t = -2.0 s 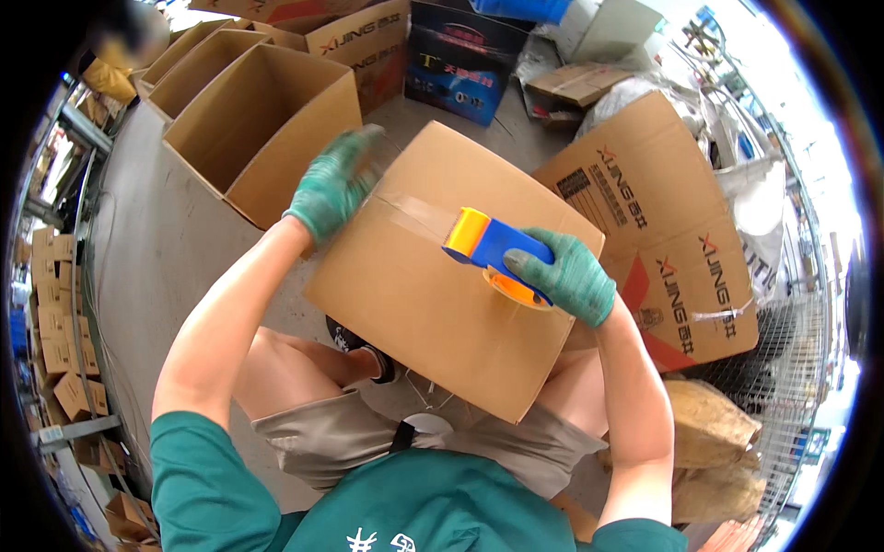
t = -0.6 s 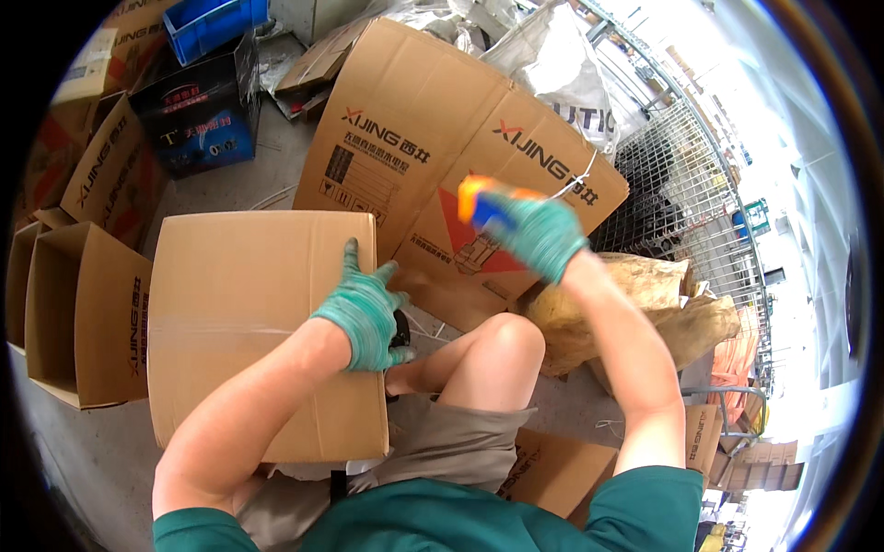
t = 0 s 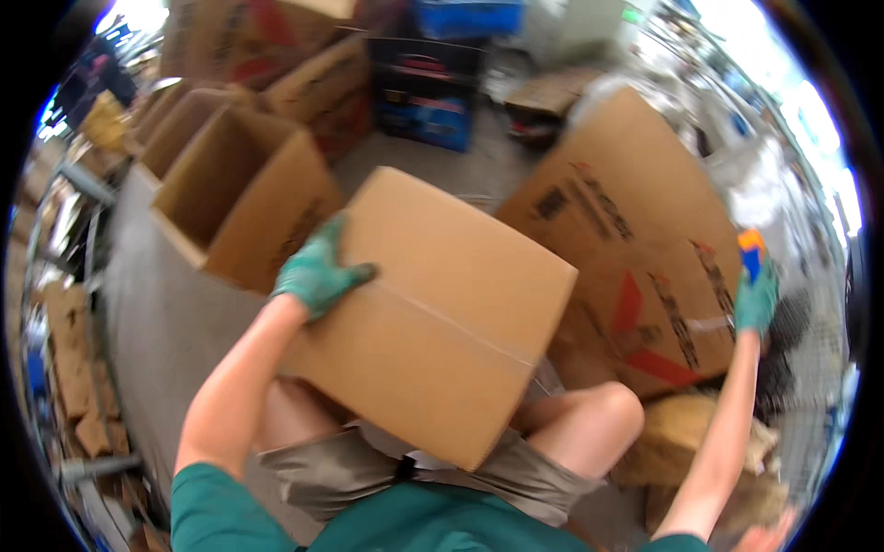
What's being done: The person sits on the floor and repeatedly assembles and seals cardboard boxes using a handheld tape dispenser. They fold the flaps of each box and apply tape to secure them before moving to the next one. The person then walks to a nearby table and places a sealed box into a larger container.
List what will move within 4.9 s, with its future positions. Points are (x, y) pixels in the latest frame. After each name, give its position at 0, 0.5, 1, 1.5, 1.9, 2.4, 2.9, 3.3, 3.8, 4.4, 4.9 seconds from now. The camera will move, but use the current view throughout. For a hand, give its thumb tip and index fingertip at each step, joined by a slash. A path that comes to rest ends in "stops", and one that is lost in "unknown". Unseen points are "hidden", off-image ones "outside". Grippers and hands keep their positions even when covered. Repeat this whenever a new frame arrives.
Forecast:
blue and orange tape dispenser: (751, 257) (763, 278) (763, 278) (763, 278) (763, 278) (753, 258) (753, 258) (760, 268) (792, 283) (760, 354) (824, 231)
XIJING cardboard box: (431, 315) (347, 371) hidden (102, 155) (170, 162) (95, 161) stops
XIJING cardboard box: (635, 248) (635, 248) (635, 248) (635, 248) (635, 248) (635, 248) (646, 257) (649, 294) (610, 199) (511, 140) (513, 200)
left hand: (360, 274)/(330, 224) (328, 248)/(308, 221) (59, 241)/(50, 233) (170, 231)/(149, 212) (184, 231)/(167, 208) (467, 214)/(493, 174) (698, 245)/(715, 216) (674, 285)/(684, 269) (412, 137)/(418, 98) (276, 198)/(288, 186) (390, 298)/(396, 301)
right hand: (730, 261)/(746, 247) (544, 340)/(579, 295) (277, 164)/(272, 77) (543, 304)/(553, 248) (711, 292)/(719, 280) (744, 283)/(754, 271) (747, 291)/(756, 276) (749, 294)/(755, 280) (770, 296)/(769, 284) (729, 336)/(734, 317) (728, 199)/(723, 206)

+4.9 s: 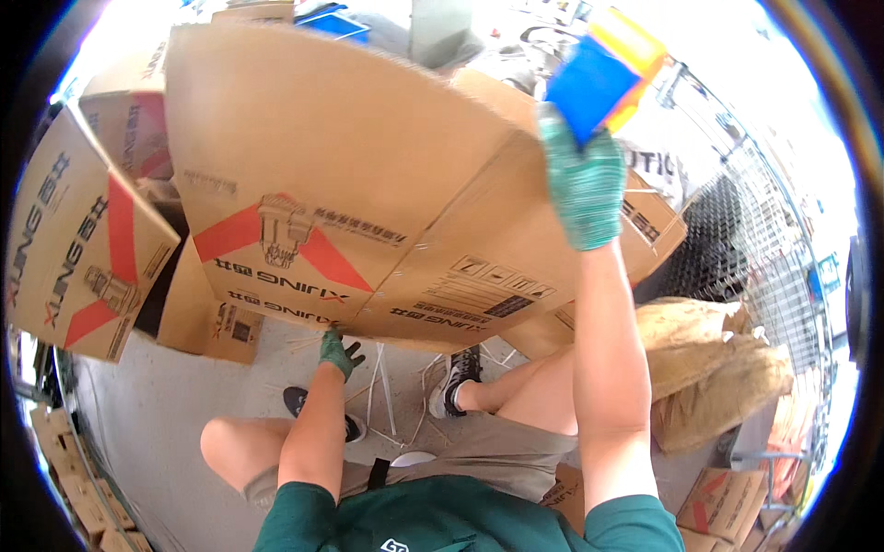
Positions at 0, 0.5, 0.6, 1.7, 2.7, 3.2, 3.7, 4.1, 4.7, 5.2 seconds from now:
blue and orange tape dispenser: (602, 77) (295, 173) (328, 154) (293, 211) (341, 214) (376, 68) (365, 249) (390, 217) (400, 221) (323, 288)
XIJING cardboard box: (394, 200) (323, 292) (319, 289) (297, 290) (326, 306) (324, 307) (322, 353) (324, 325) (344, 313) (337, 317)
left hand: (328, 323)/(336, 326) (183, 270)/(179, 254) (186, 269)/(189, 258) (192, 236)/(178, 242) (294, 357)/(288, 289) (308, 362)/(327, 306) (187, 366)/(198, 327) (233, 269)/(233, 249) (271, 281)/(268, 252) (267, 273)/(267, 252)
right hand: (537, 115)/(549, 126) (316, 232)/(330, 202) (337, 226)/(347, 192) (317, 285)/(314, 249) (346, 254)/(343, 235) (367, 140)/(377, 130) (380, 290)/(383, 276) (408, 251)/(403, 239) (421, 253)/(423, 245) (397, 260)/(408, 276)

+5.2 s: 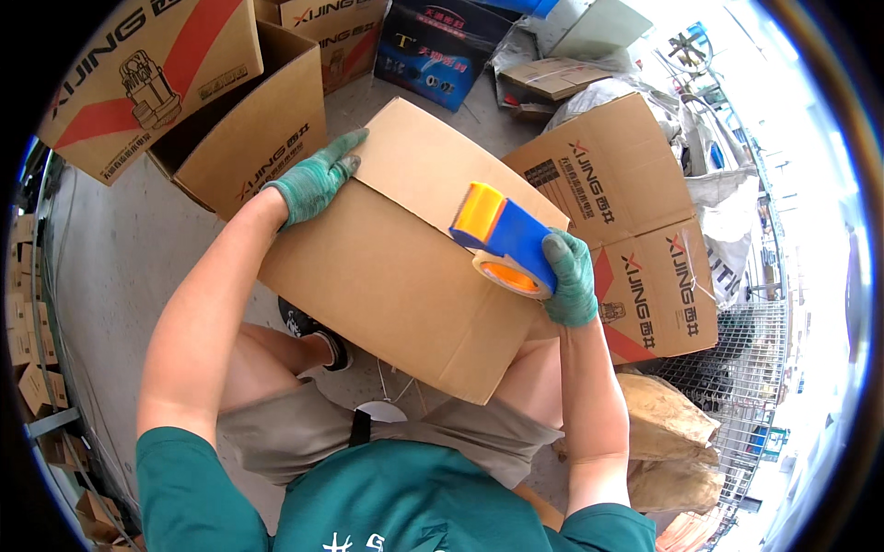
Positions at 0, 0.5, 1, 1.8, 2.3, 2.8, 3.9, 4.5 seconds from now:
blue and orange tape dispenser: (506, 241) (523, 248) (512, 260) (485, 248) (470, 246) (560, 309) (554, 333) (554, 343)
left hand: (356, 159)/(363, 136) (359, 160)/(362, 136) (374, 163)/(364, 147) (284, 120)/(295, 131) (331, 181)/(324, 169) (349, 261)/(393, 192) (530, 338)/(532, 320) (543, 331)/(545, 315)
right hand: (544, 239)/(531, 256) (569, 248)/(534, 250) (541, 263)/(535, 276) (507, 262)/(508, 268) (490, 250)/(493, 235) (576, 320)/(569, 287) (533, 353)/(543, 323) (535, 340)/(538, 321)

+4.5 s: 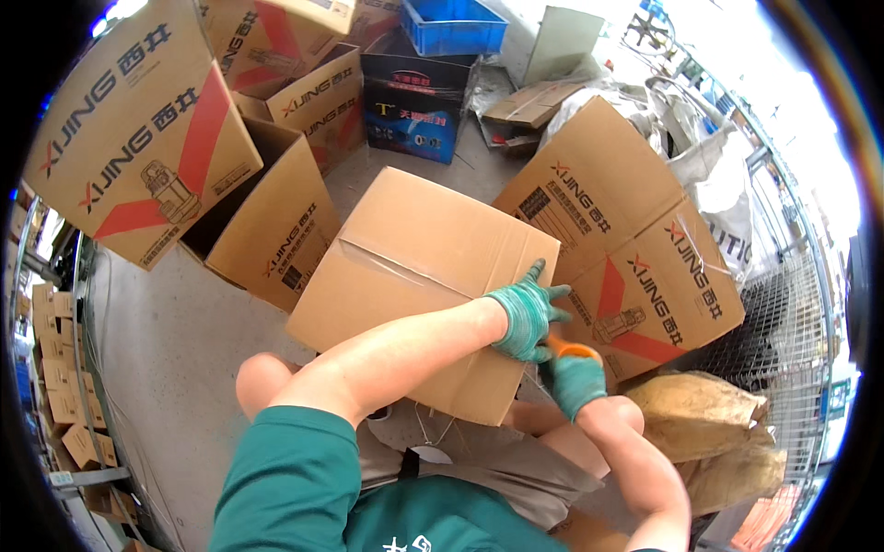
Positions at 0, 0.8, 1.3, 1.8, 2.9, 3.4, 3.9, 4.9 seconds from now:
blue and orange tape dispenser: (566, 356) (572, 286) (570, 187) (639, 276) (736, 252) (772, 309) (799, 370) (791, 219)
XIJING cardboard box: (425, 291) (417, 277) (404, 56) (379, 135) stops
XIJING cardboard box: (622, 241) (622, 241) (622, 241) (622, 241) (611, 250) (585, 278) (597, 291) (443, 154)
left hand: (548, 346)/(550, 331) (339, 262)/(310, 221) (280, 200)/(240, 167) (402, 196)/(390, 190) (599, 233)/(615, 205) (644, 260)/(647, 242) (608, 224)/(622, 207) (345, 281)/(362, 286)
right hand: (547, 357)/(547, 338) (549, 305)/(560, 290) (555, 209)/(569, 190) (621, 305)/(629, 289) (716, 278)/(712, 259) (746, 337)/(744, 317) (775, 385)/(780, 367) (761, 230)/(753, 212)

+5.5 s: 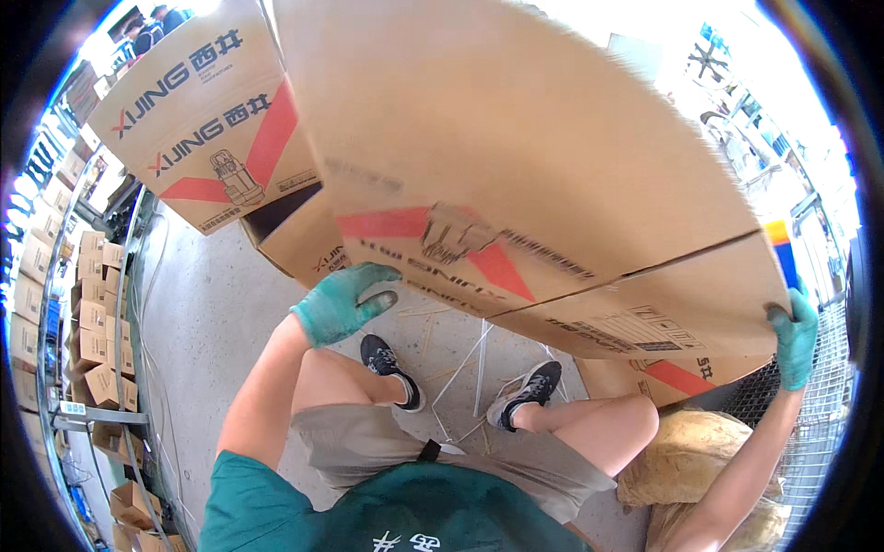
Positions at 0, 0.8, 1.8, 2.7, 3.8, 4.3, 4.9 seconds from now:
blue and orange tape dispenser: (783, 262) (598, 186) (507, 296) (555, 196) (555, 256) (577, 259) (620, 267)
XIJING cardboard box: (525, 200) (468, 277) (453, 276) (476, 285) (456, 311) (454, 302) (482, 308)
left hand: (386, 303)/(393, 283) (354, 217)/(354, 224) (384, 178)/(355, 172) (431, 251)/(416, 215) (423, 305)/(417, 281) (400, 218)/(398, 195) (424, 238)/(422, 219)
right hand: (770, 307)/(770, 296) (604, 252)/(580, 224) (560, 366)/(555, 362) (569, 243)/(558, 238) (551, 303)/(541, 291) (593, 305)/(589, 294) (612, 308)/(606, 298)

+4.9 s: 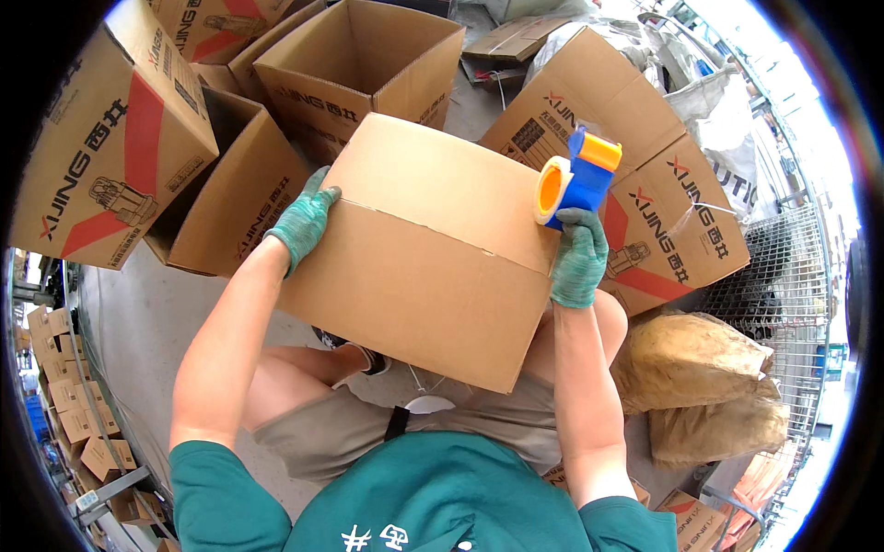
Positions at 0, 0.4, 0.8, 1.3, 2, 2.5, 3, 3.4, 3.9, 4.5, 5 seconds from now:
blue and orange tape dispenser: (576, 179) (524, 199) (493, 242) (500, 236) (471, 233) (466, 230) (628, 311) (566, 299) (589, 287) (557, 278) (591, 215)
XIJING cardboard box: (421, 251) (420, 253) (426, 251) (415, 253) (415, 253) (422, 251) (437, 252) (441, 248) (423, 246) (431, 249) (633, 29)
left hand: (337, 188)/(331, 168) (343, 195)/(331, 166) (342, 195)/(329, 168) (433, 197)/(446, 235) (316, 190)/(321, 200) (380, 244)/(387, 173) (362, 270)/(387, 216) (467, 299)/(499, 258) (552, 295)/(555, 275) (357, 206)/(339, 197) unknown
right hand: (573, 226)/(565, 217) (575, 211)/(566, 180) (510, 239)/(515, 237) (512, 241)/(523, 246) (482, 242)/(503, 244) (473, 236)/(495, 242) (636, 322)/(649, 308) (570, 316)/(574, 285) (586, 294)/(598, 267) (552, 281)/(550, 275) (842, 280)/(837, 236)

